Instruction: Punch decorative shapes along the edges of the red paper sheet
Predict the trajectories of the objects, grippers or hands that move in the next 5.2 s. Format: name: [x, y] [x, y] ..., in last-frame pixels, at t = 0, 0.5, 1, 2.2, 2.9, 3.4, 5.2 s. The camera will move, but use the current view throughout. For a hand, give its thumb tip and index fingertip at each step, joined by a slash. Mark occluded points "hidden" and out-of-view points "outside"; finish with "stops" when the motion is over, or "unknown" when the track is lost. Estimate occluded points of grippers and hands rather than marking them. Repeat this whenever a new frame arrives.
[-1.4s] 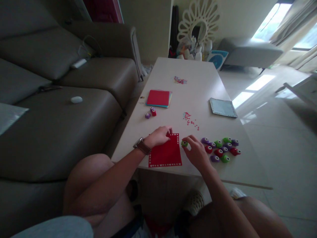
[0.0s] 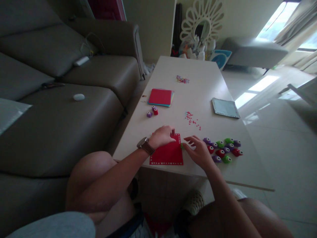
green craft punch: [184, 145] [182, 145] [181, 144] [185, 143] [202, 143] hidden hidden
left hand: [174, 140]/[173, 136] [174, 147]/[172, 142] unknown
right hand: [184, 144]/[182, 142] [183, 143]/[182, 144] [181, 142]/[181, 144] [185, 140]/[185, 143] [201, 144]/[198, 141] [197, 145]/[191, 135] [192, 144]/[189, 144]

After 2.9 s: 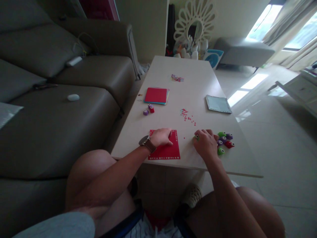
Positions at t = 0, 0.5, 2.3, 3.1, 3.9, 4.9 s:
left hand: [173, 145]/[171, 138] [174, 144]/[171, 138] [173, 144]/[173, 137] [172, 144]/[172, 139] [168, 130]/[167, 127] [154, 104]/[155, 100]
right hand: [195, 138]/[193, 136] [192, 139]/[186, 130] [187, 139]/[185, 139] [181, 149]/[178, 151] [181, 149]/[178, 151] [190, 147]/[186, 147]

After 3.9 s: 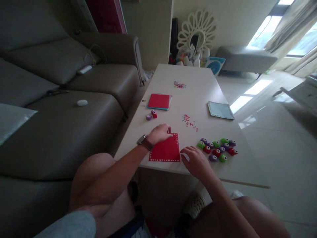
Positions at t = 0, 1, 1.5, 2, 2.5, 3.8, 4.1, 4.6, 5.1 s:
purple craft punch: [153, 112] [155, 107] [184, 159] [191, 150] [187, 150] [184, 152] [183, 153] [183, 152] [181, 152]
left hand: [170, 135]/[169, 132] [157, 110]/[158, 107] [188, 165]/[187, 151] [172, 167]/[177, 153] [166, 167]/[170, 165] [172, 165]/[175, 164] [172, 166]/[174, 165] [169, 164]/[173, 159] [169, 163]/[172, 160]
right hand: [183, 155]/[180, 157] [192, 153]/[188, 153] [185, 167]/[177, 153] [189, 152]/[186, 149] [188, 153]/[183, 150] [183, 156]/[180, 153] [183, 156]/[180, 153] [182, 152]/[183, 154] [180, 151]/[179, 152]

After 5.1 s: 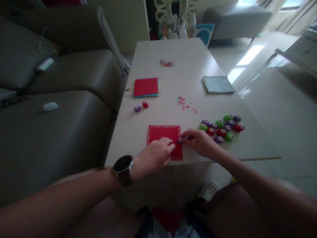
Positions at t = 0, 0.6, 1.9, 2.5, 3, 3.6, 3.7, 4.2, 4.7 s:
purple craft punch: [181, 141] [181, 140] hidden [186, 130] [198, 128] [197, 130] [197, 130] hidden hidden
left hand: [170, 156]/[173, 151] [172, 139]/[171, 140] [180, 137]/[172, 139] [171, 146]/[168, 142] [171, 146]/[167, 142] [171, 146]/[167, 142] [171, 146]/[167, 142] [166, 130]/[165, 129] [143, 111]/[147, 107]
right hand: [180, 140]/[179, 140] [180, 139]/[180, 140] [173, 139]/[182, 139] [185, 131]/[183, 129] [197, 130]/[191, 128] [192, 127]/[188, 122] [191, 128]/[186, 124] [187, 134]/[184, 135] [189, 135]/[187, 138]

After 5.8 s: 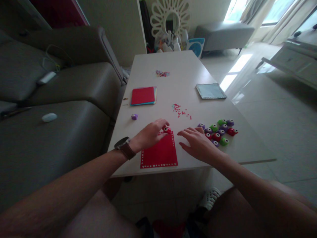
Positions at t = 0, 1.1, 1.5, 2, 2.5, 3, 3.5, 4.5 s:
red craft punch: [167, 130] [180, 137] [181, 138] [181, 141] [179, 142] [180, 141] [179, 143] [177, 146]
left hand: [167, 133]/[170, 128] [163, 140]/[163, 132] [163, 140]/[163, 134] [164, 135]/[167, 131] [165, 136]/[166, 130] [165, 135]/[167, 130] [164, 135]/[167, 129] [170, 150]/[165, 145]
right hand: [180, 142]/[178, 138] [182, 139]/[177, 138] [184, 140]/[179, 139] [184, 144]/[181, 143] [183, 145]/[180, 144] [183, 144]/[181, 143] [182, 145]/[180, 144] [178, 144]/[177, 146]

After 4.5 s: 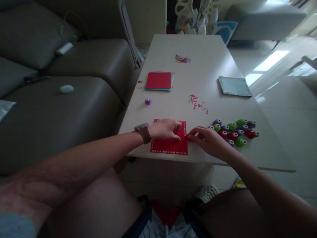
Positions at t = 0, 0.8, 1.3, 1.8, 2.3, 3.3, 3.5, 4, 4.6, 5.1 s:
red craft punch: [190, 138] [187, 136] [188, 135] [190, 136] [199, 127] hidden hidden hidden hidden hidden
purple craft punch: [148, 101] [148, 101] [148, 101] [148, 101] [148, 101] [148, 101] [148, 101] [150, 103] [152, 105] [184, 128]
left hand: [181, 140]/[176, 135] [187, 139]/[178, 134] [188, 136]/[180, 132] [186, 137]/[179, 133] [177, 140]/[176, 133] [176, 140]/[176, 133] [177, 140]/[175, 133] [157, 106]/[159, 100] [150, 108]/[155, 105] [183, 131]/[190, 120]
right hand: [190, 136]/[189, 138] [186, 136]/[185, 137] [182, 135]/[188, 137] [187, 135]/[189, 137] [196, 127]/[194, 127] [199, 131]/[193, 124] [194, 135]/[190, 134] [194, 138]/[191, 140] [194, 137]/[192, 140] [189, 136]/[182, 125]

